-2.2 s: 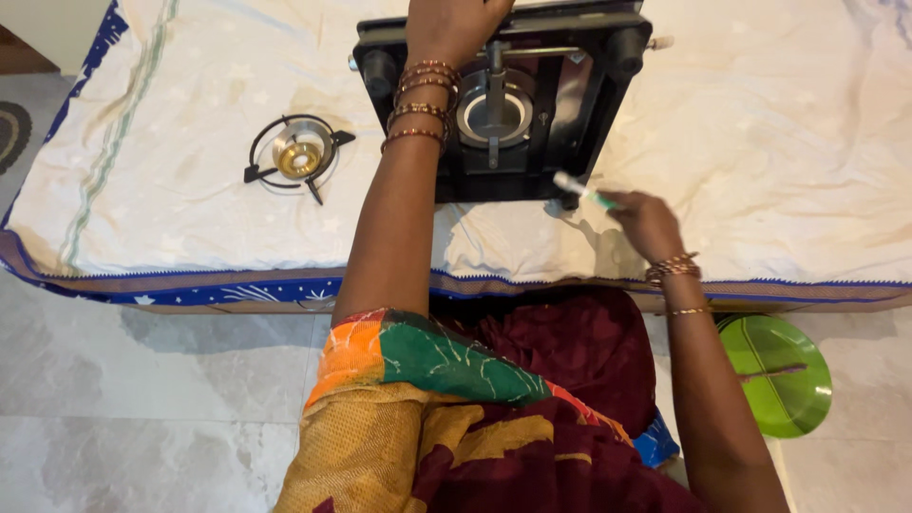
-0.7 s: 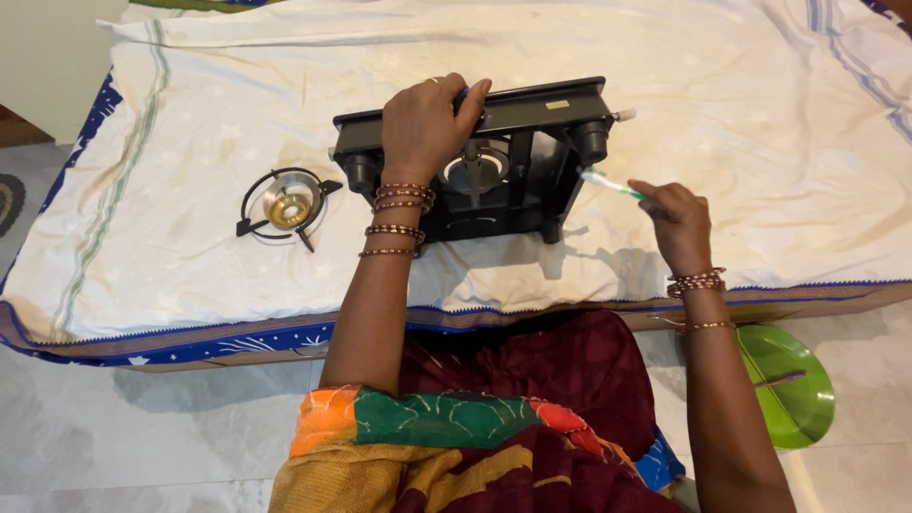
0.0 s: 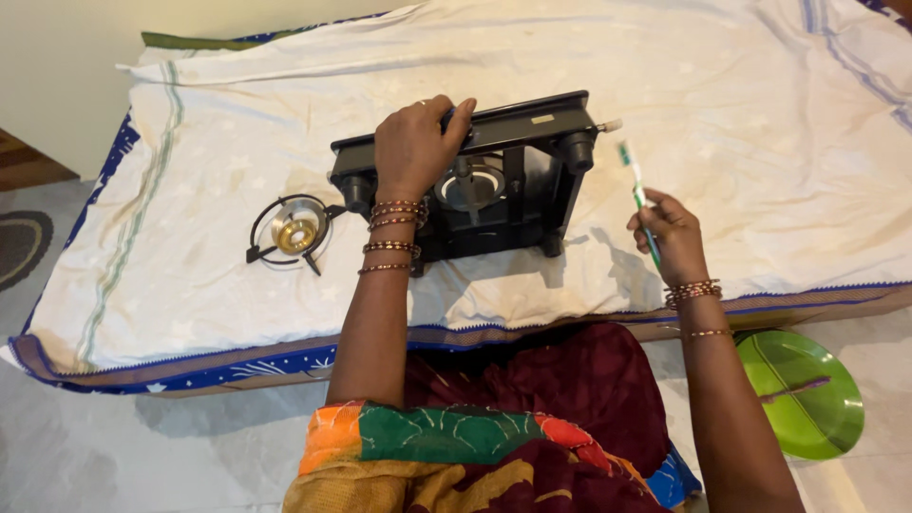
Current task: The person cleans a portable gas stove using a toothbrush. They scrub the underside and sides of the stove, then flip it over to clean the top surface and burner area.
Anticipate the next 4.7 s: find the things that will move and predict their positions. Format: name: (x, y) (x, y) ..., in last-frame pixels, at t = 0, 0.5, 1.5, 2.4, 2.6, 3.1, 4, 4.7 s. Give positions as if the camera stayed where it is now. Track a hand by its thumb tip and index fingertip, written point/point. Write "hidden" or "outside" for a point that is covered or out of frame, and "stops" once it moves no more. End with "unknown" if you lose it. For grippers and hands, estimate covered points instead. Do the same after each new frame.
green and white toothbrush: (641, 205) (597, 206) (557, 243) (548, 273) (549, 264) (571, 219) (613, 174) (558, 160)
left hand: (472, 102)/(448, 123) (470, 103)/(445, 127) (465, 97)/(442, 120) (464, 101)/(441, 125) (463, 103)/(439, 129) (472, 99)/(450, 119) (470, 83)/(451, 120) (465, 76)/(448, 112)
right hand: (643, 211)/(637, 194) (597, 207)/(595, 179) (557, 240)/(557, 219) (545, 263)/(546, 257) (546, 256)/(547, 251) (570, 219)/(575, 187) (606, 205)/(620, 162) (573, 210)/(559, 159)

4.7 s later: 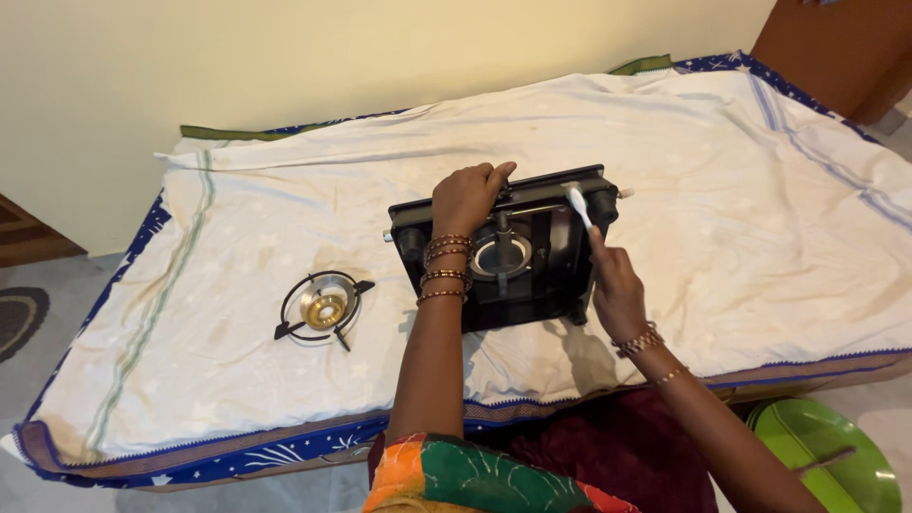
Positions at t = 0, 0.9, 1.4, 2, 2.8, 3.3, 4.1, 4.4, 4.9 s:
black portable gas stove: (502, 249) (501, 251) (501, 249) (504, 249) (509, 248) (507, 250) (508, 253) (510, 256) (507, 269)
green and white toothbrush: (590, 231) (599, 249) (610, 252) (625, 229) (596, 337) (605, 288) (534, 254) (557, 218) (501, 221)
left hand: (513, 163)/(493, 192) (513, 167)/(490, 195) (513, 168)/(490, 195) (515, 170)/(492, 196) (521, 170)/(499, 201) (517, 171)/(495, 201) (515, 167)/(504, 183) (526, 182)/(521, 181) (492, 188)/(506, 212)
right hand: (605, 274)/(594, 229) (616, 292)/(603, 257) (630, 287)/(609, 251) (627, 264)/(632, 227) (591, 351)/(600, 327) (597, 299)/(616, 268) (545, 294)/(537, 252) (553, 257)/(570, 214) (540, 233)/(527, 201)

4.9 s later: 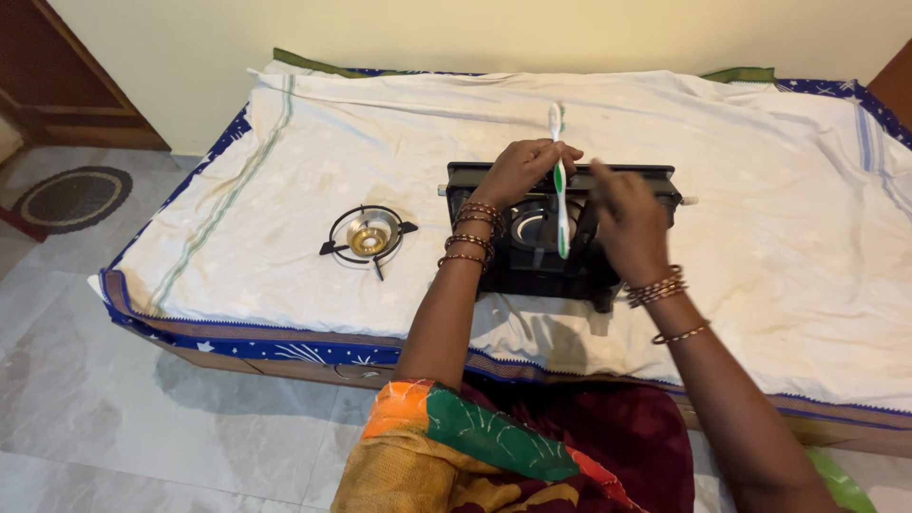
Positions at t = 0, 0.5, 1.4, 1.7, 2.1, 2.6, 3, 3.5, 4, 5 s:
black portable gas stove: (553, 228) (557, 222) (559, 213) (557, 205) (558, 211) stops
green and white toothbrush: (560, 180) (535, 157) (518, 237) (526, 231) (518, 196) (557, 213) (539, 215) (535, 202) (531, 223) (498, 215)
left hand: (561, 143)/(568, 172) (498, 125)/(531, 139) (519, 223)/(528, 219) (527, 228)/(535, 220) (525, 198)/(519, 177) (568, 215)/(563, 190) (551, 205)/(551, 179) (538, 199)/(535, 181) (531, 229)/(533, 201) (508, 212)/(496, 201)
right hand: (596, 198)/(592, 162) (585, 193)/(604, 168) (592, 123)/(607, 152) (595, 117)/(611, 153) (597, 123)/(610, 155) (600, 125)/(610, 152) (600, 124)/(612, 151) (603, 130)/(612, 157) (605, 136)/(615, 160) (606, 134)/(617, 165)

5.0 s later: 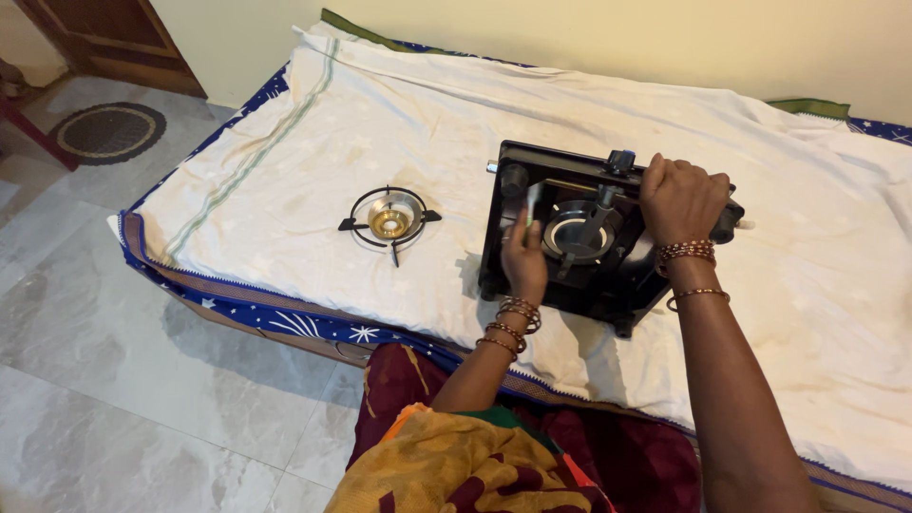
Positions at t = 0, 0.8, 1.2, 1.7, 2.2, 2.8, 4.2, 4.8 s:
green and white toothbrush: (527, 224) (526, 218) (528, 230) (539, 237) (536, 236) (534, 272) (518, 309) (509, 221)
left hand: (538, 222)/(528, 208) (530, 212)/(526, 195) (531, 239)/(527, 225) (549, 235)/(553, 211) (544, 237)/(547, 229) (532, 277)/(533, 265) (524, 300)/(516, 282) (520, 221)/(517, 219)

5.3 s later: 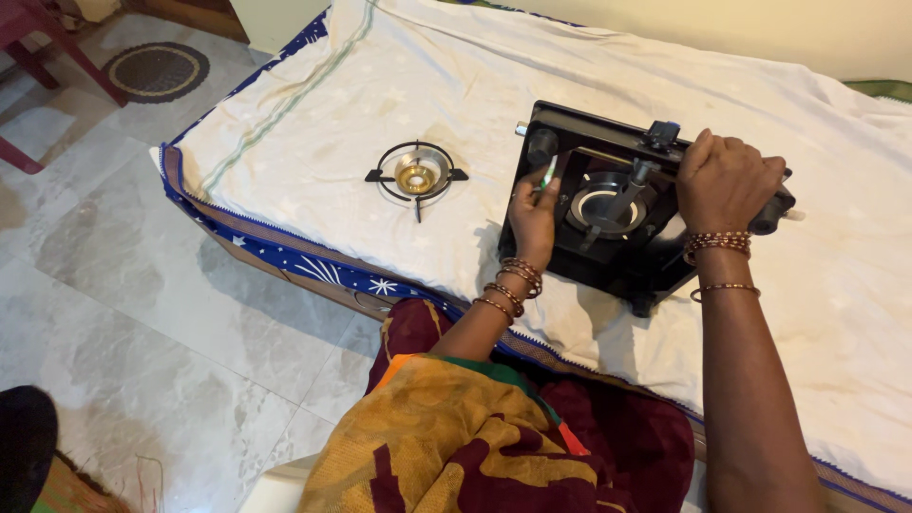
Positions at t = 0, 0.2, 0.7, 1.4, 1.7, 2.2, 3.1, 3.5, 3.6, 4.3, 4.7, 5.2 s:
green and white toothbrush: (546, 180) (554, 178) (558, 219) (500, 203) (503, 198) (487, 184) (479, 256) (468, 262) (485, 242) (507, 227) (539, 241) (531, 236)
left hand: (557, 183)/(549, 172) (565, 179)/(555, 166) (552, 192)/(548, 180) (495, 216)/(500, 207) (509, 208)/(504, 197) (500, 184)/(496, 174) (490, 258)/(494, 253) (482, 253)/(485, 240) (494, 241)/(503, 222) (525, 241)/(519, 238) (523, 245)/(523, 247) (521, 257)/(522, 255)
right hand: (710, 142)/(705, 172) (710, 142)/(705, 169) (710, 139)/(705, 171) (714, 149)/(710, 177) (720, 147)/(714, 176) (720, 144)/(715, 174) (724, 149)/(715, 177) stops

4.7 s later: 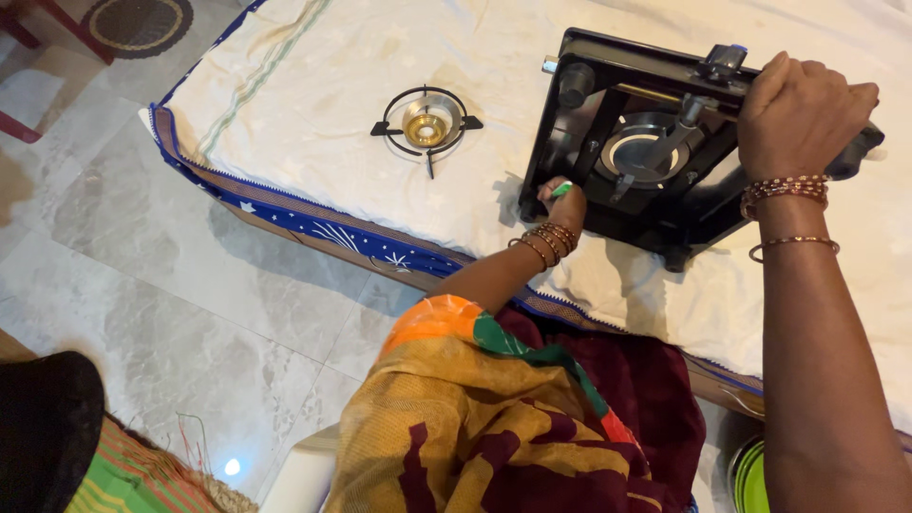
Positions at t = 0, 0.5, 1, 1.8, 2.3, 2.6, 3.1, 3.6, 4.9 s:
green and white toothbrush: (560, 190) (551, 184) (578, 247) (544, 256) (490, 206) (504, 220) (484, 155) (482, 135) (499, 152)
left hand: (543, 195)/(542, 196) (540, 208)/(541, 205) (593, 242)/(604, 237) (553, 246)/(558, 230) (508, 203)/(515, 189) (521, 214)/(527, 212) (501, 155)/(521, 148) (507, 139)/(518, 132) (513, 154)/(511, 131)

